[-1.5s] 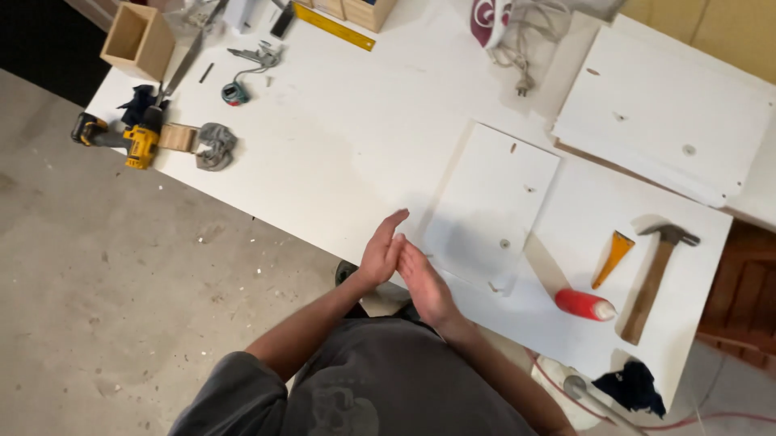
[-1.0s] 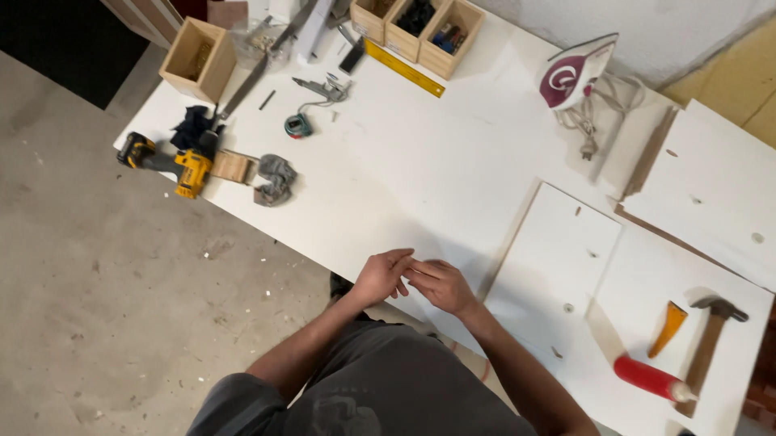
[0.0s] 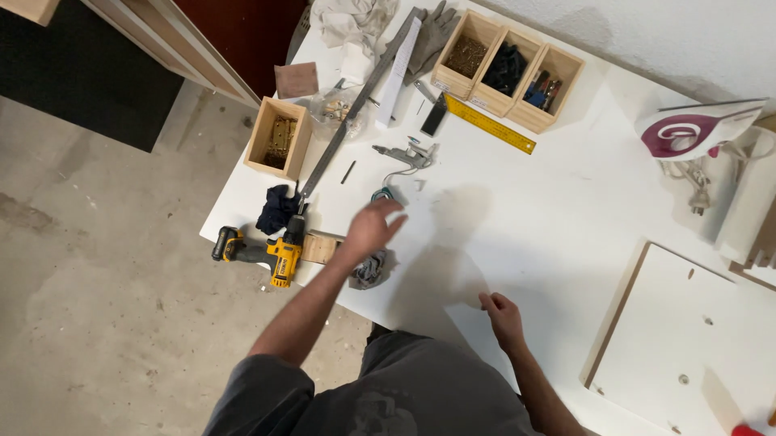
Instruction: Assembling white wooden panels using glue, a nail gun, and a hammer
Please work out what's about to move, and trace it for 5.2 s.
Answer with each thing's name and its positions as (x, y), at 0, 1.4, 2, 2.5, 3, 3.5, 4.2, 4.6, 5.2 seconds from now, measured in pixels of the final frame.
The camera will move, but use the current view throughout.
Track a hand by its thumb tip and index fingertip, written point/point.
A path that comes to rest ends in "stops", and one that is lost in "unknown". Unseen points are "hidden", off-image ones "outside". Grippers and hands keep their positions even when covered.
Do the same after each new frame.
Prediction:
white panel with drilled holes: outside outside outside outside outside outside (527, 278) (471, 284) (466, 268)
right hand: (483, 295)/(483, 312) (497, 295)/(494, 303) (601, 305)/(588, 303) outside outside outside (518, 380)/(516, 348) (529, 358)/(510, 337) (493, 311)/(485, 317)

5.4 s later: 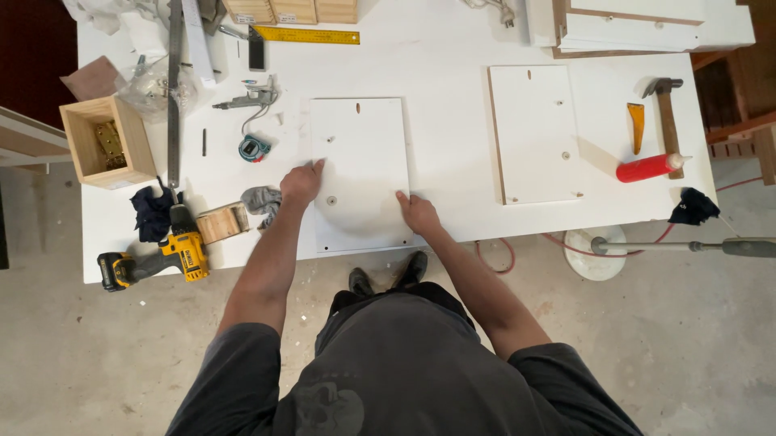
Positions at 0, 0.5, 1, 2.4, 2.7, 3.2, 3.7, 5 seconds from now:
red glue bottle: (646, 168) (646, 168) (643, 168) (364, 238) (365, 220) (364, 219) (359, 218) (349, 219)
left hand: (320, 158)/(310, 179) (319, 179)/(310, 188) (323, 254)/(325, 252) (333, 261)/(327, 226) stops
right hand: (396, 191)/(407, 207) (454, 176)/(459, 189) (619, 172)/(655, 171) (344, 244)/(356, 225) (348, 220)/(364, 204) (354, 207)/(369, 201) (356, 202)/(365, 203) (339, 212)/(350, 204)

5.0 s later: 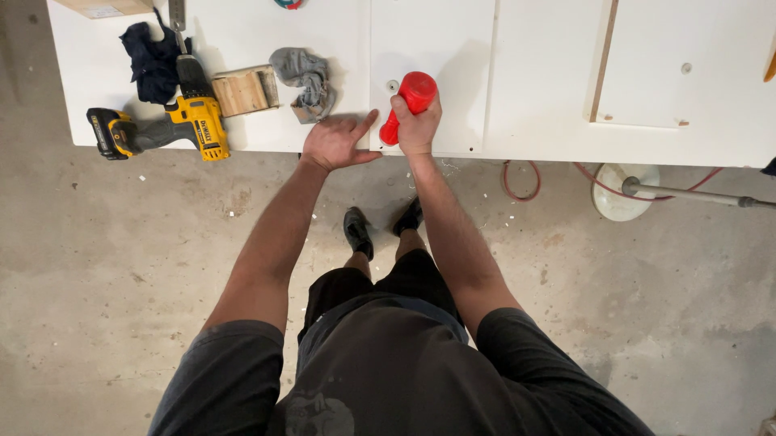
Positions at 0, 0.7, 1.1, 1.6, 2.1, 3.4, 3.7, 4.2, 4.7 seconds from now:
red glue bottle: (409, 107) (409, 112) (517, 123) (526, 122) (524, 124) (515, 109) (374, 46) outside (229, 12)
left hand: (380, 157)/(376, 112) (381, 152)/(379, 114) (381, 151)/(380, 114) (379, 150)/(379, 113) (380, 150)/(379, 114) (381, 153)/(380, 112) (326, 179)/(334, 167) (270, 252)/(283, 270) (320, 203)/(344, 216)
right hand: (396, 96)/(409, 87) (388, 107)/(409, 97) (537, 106)/(528, 108) (536, 104)/(534, 113) (524, 106)/(529, 115) (520, 93)/(528, 99) (381, 25)/(364, 39) outside (330, 231)/(334, 228)

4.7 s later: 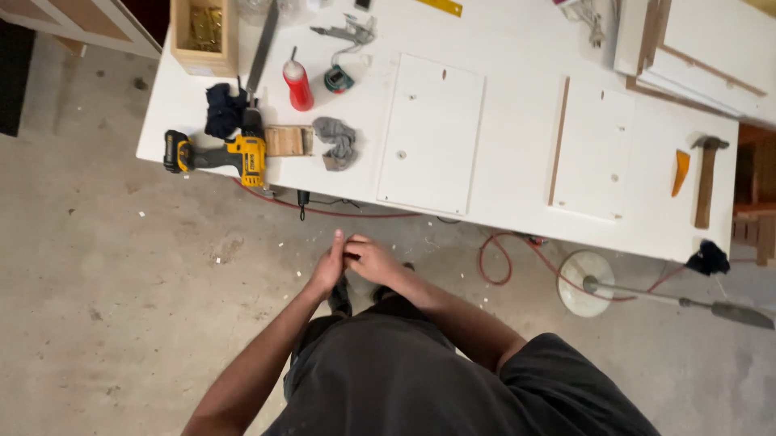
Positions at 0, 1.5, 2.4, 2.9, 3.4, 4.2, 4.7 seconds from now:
left hand: (343, 226)/(354, 247) (347, 245)/(356, 265) (395, 236)/(389, 247) (444, 234)/(437, 219) (428, 239)/(427, 212) (432, 240)/(429, 213) (428, 235)/(429, 211)
right hand: (341, 258)/(345, 256) (385, 194)/(388, 195) (384, 268)/(387, 265) (457, 219)/(455, 216) (458, 213)/(459, 215) (458, 213)/(462, 212) (458, 211)/(465, 208)

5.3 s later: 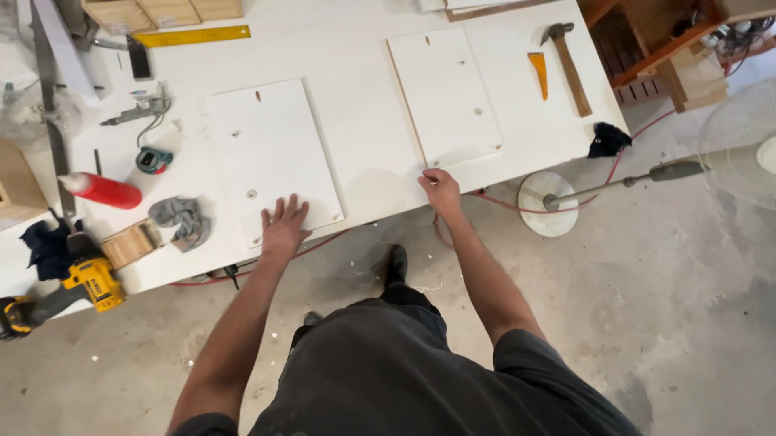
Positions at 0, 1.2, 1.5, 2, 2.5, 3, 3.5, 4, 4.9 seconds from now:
stack of white panels: (491, 4) (491, 4) (491, 4) (491, 4) (491, 4) (491, 4) (491, 4) (491, 4) outside
left hand: (309, 234)/(308, 205) (399, 195)/(388, 171) (372, 143)/(401, 149) (452, 213)/(451, 177) (579, 247)/(577, 247) (621, 272)/(606, 283) (625, 190)/(616, 201) (580, 126)/(578, 139) outside/(432, 4)
right hand: (419, 179)/(425, 173) (406, 154)/(368, 170) (377, 217)/(369, 189) (504, 188)/(454, 180) (543, 263)/(547, 248) (585, 276)/(584, 275) (647, 209)/(642, 218) (648, 80)/(644, 88) outside

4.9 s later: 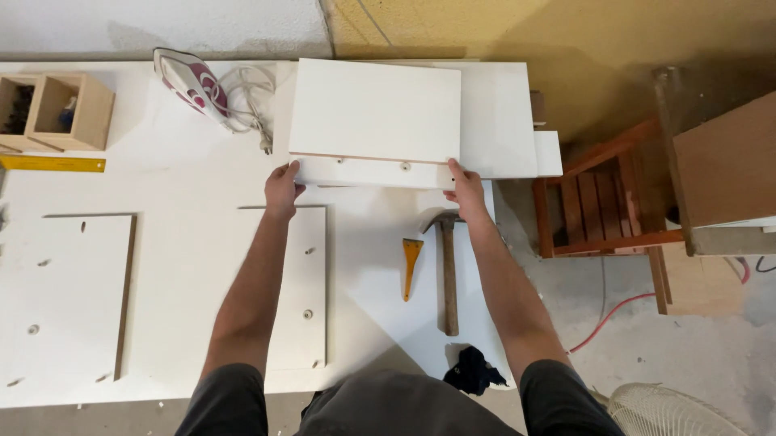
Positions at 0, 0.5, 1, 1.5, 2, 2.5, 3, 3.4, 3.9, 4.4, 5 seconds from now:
stack of white panels: (376, 121) (383, 162) (384, 177) (405, 344) outside outside outside outside outside outside outside
left hand: (295, 159)/(290, 166) (300, 169)/(313, 193) (308, 191)/(302, 199) (301, 327)/(323, 302) outside outside outside outside outside outside outside
right hand: (450, 157)/(460, 173) (461, 159)/(464, 183) (457, 182)/(455, 190) (509, 408)/(505, 379) outside outside outside outside outside outside outside

